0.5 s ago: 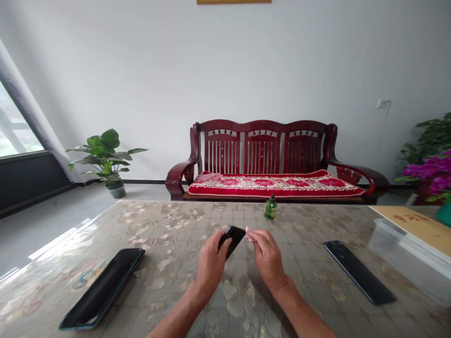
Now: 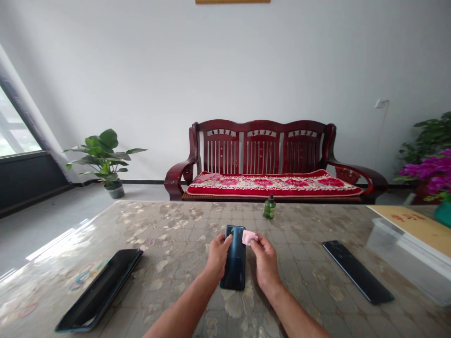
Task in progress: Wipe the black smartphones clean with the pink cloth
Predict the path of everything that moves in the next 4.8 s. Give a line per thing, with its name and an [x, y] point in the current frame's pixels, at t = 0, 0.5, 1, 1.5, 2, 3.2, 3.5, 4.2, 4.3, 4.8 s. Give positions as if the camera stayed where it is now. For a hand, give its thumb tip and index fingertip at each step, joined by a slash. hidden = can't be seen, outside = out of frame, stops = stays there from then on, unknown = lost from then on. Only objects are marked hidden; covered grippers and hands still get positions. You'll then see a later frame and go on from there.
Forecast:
dark blue-black smartphone: [235, 257] [246, 262] [249, 264] [253, 270] [255, 267] [249, 267] stops
small pink cloth: [249, 238] [250, 241] [247, 242] [250, 244] [255, 240] [247, 249] [246, 239] [246, 247] [247, 250] [243, 250]
left hand: [235, 234]/[234, 240] [240, 253]/[241, 235] [243, 250]/[245, 239] [252, 252]/[245, 237] [253, 253]/[247, 237] [249, 299]/[249, 269] stops
right hand: [252, 239]/[251, 235] [253, 242]/[251, 238] [250, 244]/[247, 242] [249, 246]/[246, 243] [255, 241]/[255, 238] [253, 252]/[243, 253] [251, 241]/[244, 245] [252, 249]/[244, 250] [254, 250]/[243, 250] [249, 251]/[240, 252]

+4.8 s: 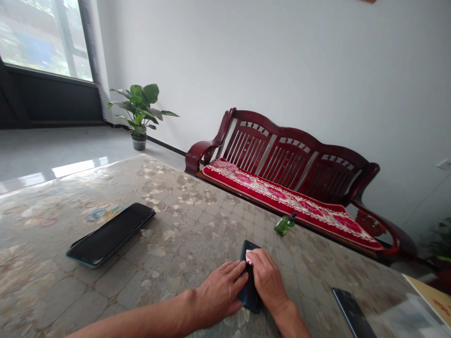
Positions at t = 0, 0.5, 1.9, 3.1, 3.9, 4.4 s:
small pink cloth: [249, 256] [249, 254] [253, 252] [257, 256] [259, 251] [259, 250]
right hand: [256, 261]/[245, 257] [255, 258]/[244, 257] [260, 257]/[250, 258] [264, 260]/[253, 258] [264, 253]/[254, 252] [265, 254]/[254, 252]

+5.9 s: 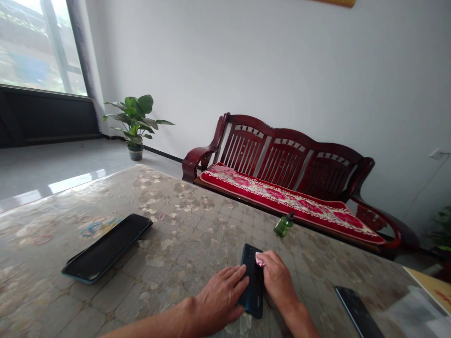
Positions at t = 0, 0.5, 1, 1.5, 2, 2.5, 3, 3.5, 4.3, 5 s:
small pink cloth: [260, 259] [260, 260] [259, 262] [257, 261] [260, 265] [259, 266] [258, 267] [255, 270] [255, 260] [249, 270]
right hand: [266, 263]/[255, 260] [266, 263]/[255, 261] [266, 265]/[255, 262] [264, 264]/[254, 263] [268, 268]/[256, 263] [268, 269]/[255, 265] [266, 269]/[254, 266] [262, 273]/[250, 271] [262, 263]/[252, 264] [255, 273]/[245, 273]

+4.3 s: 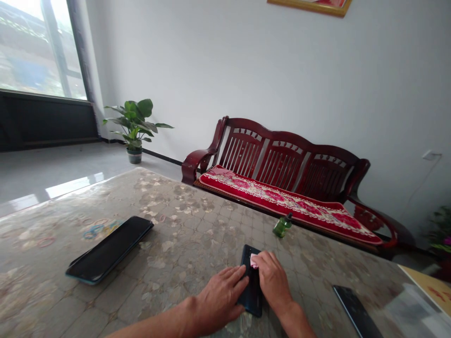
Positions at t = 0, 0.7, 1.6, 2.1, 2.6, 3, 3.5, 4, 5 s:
small pink cloth: [254, 260] [248, 270] [244, 264] [246, 265] [252, 272] [255, 266] [258, 262] [261, 259] [259, 258]
right hand: [261, 262]/[251, 264] [254, 273]/[245, 273] [249, 265]/[242, 268] [252, 268]/[243, 270] [258, 273]/[248, 275] [263, 269]/[252, 271] [265, 265]/[255, 266] [268, 262]/[257, 262] [265, 261]/[256, 262]

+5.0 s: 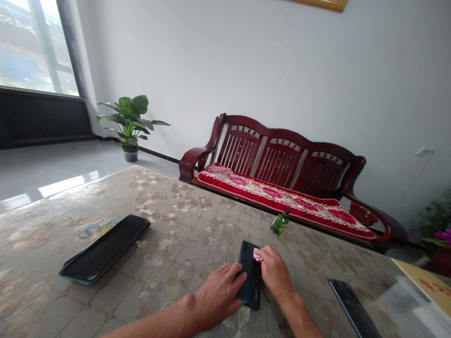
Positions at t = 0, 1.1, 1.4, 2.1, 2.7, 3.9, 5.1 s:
small pink cloth: [257, 254] [247, 259] [245, 257] [250, 261] [253, 269] [256, 275] [250, 269]
right hand: [263, 257]/[254, 258] [254, 260]/[245, 264] [251, 258]/[242, 262] [257, 263]/[246, 266] [262, 270]/[250, 273] [265, 276]/[252, 276] [259, 272]/[247, 272]

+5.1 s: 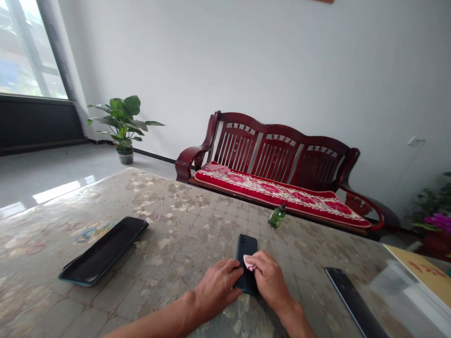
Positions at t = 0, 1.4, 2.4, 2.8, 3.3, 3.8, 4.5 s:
dark blue-black smartphone: [246, 265] [249, 252] [246, 271] stops
small pink cloth: [249, 262] [269, 253] [253, 272] [254, 258] [251, 256] [248, 255] [242, 263]
left hand: [240, 291]/[246, 276] [231, 253]/[237, 239] [236, 299]/[243, 286] [241, 298]/[245, 284] [240, 298]/[243, 285] [241, 298]/[243, 287] [241, 298]/[240, 289]
right hand: [257, 265]/[245, 265] [268, 253]/[265, 250] [261, 275]/[248, 272] [260, 261]/[250, 260] [257, 260]/[247, 260] [254, 258]/[246, 260] [248, 265]/[239, 269]

